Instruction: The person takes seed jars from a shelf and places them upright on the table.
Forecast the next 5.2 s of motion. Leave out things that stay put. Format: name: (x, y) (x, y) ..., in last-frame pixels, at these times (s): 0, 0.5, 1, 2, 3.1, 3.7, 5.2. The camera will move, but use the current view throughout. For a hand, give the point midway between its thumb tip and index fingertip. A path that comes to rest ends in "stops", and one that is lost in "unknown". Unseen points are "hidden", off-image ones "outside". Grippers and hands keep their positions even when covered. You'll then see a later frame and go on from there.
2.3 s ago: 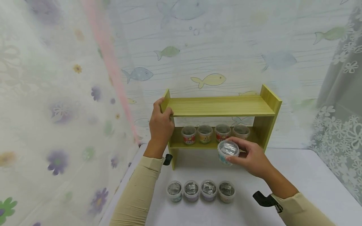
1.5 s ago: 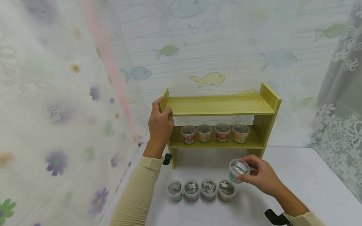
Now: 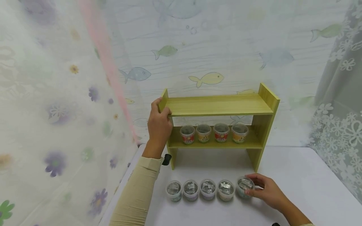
seed jar with yellow-orange label: (239, 133) (239, 133) (239, 133) (239, 133) (239, 133) (240, 135) (236, 142)
left hand: (166, 113) (166, 113) (166, 113) (169, 111) (177, 116) stops
right hand: (243, 182) (243, 185) (243, 184) (242, 162) (241, 129) (239, 131) (232, 137)

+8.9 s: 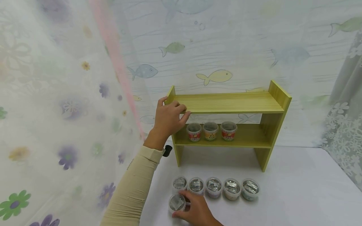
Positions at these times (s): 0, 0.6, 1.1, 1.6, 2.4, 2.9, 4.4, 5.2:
right hand: (174, 203) (175, 200) (178, 199) (179, 199) (186, 182) (195, 171) (226, 130) (224, 124)

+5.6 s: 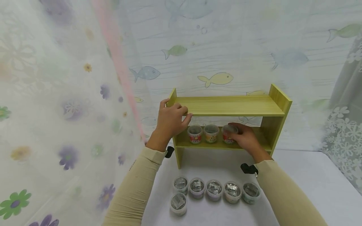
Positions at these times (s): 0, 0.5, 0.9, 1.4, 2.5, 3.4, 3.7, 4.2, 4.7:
seed jar with red label: (230, 134) (230, 136) (231, 137) (232, 138) (231, 144) (221, 157) (217, 164) (211, 173) (206, 184)
right hand: (225, 128) (226, 130) (227, 131) (228, 133) (226, 138) (215, 152) (211, 160) (205, 171) (200, 182)

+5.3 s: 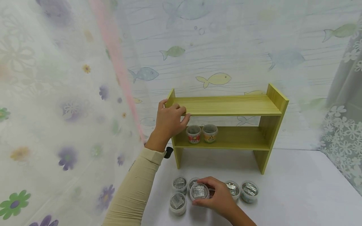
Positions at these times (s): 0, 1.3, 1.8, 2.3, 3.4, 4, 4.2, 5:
seed jar with red label: (199, 193) (196, 206) (196, 205) (196, 205) (197, 208) stops
right hand: (193, 191) (190, 205) (190, 204) (190, 204) (193, 191) (204, 159) (207, 150) (211, 133)

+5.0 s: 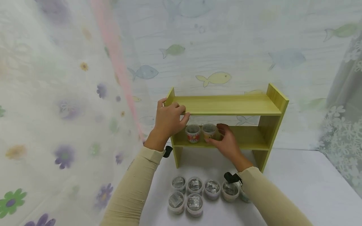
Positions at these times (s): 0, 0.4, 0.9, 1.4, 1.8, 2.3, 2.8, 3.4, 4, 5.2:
seed jar with yellow-orange label: (209, 132) (209, 132) (209, 133) (210, 133) (211, 134) (213, 136) (214, 138) (215, 142) (218, 150) (220, 179)
right hand: (210, 131) (208, 128) (207, 128) (207, 128) (208, 129) (209, 132) (211, 134) (213, 138) (215, 148) (216, 177)

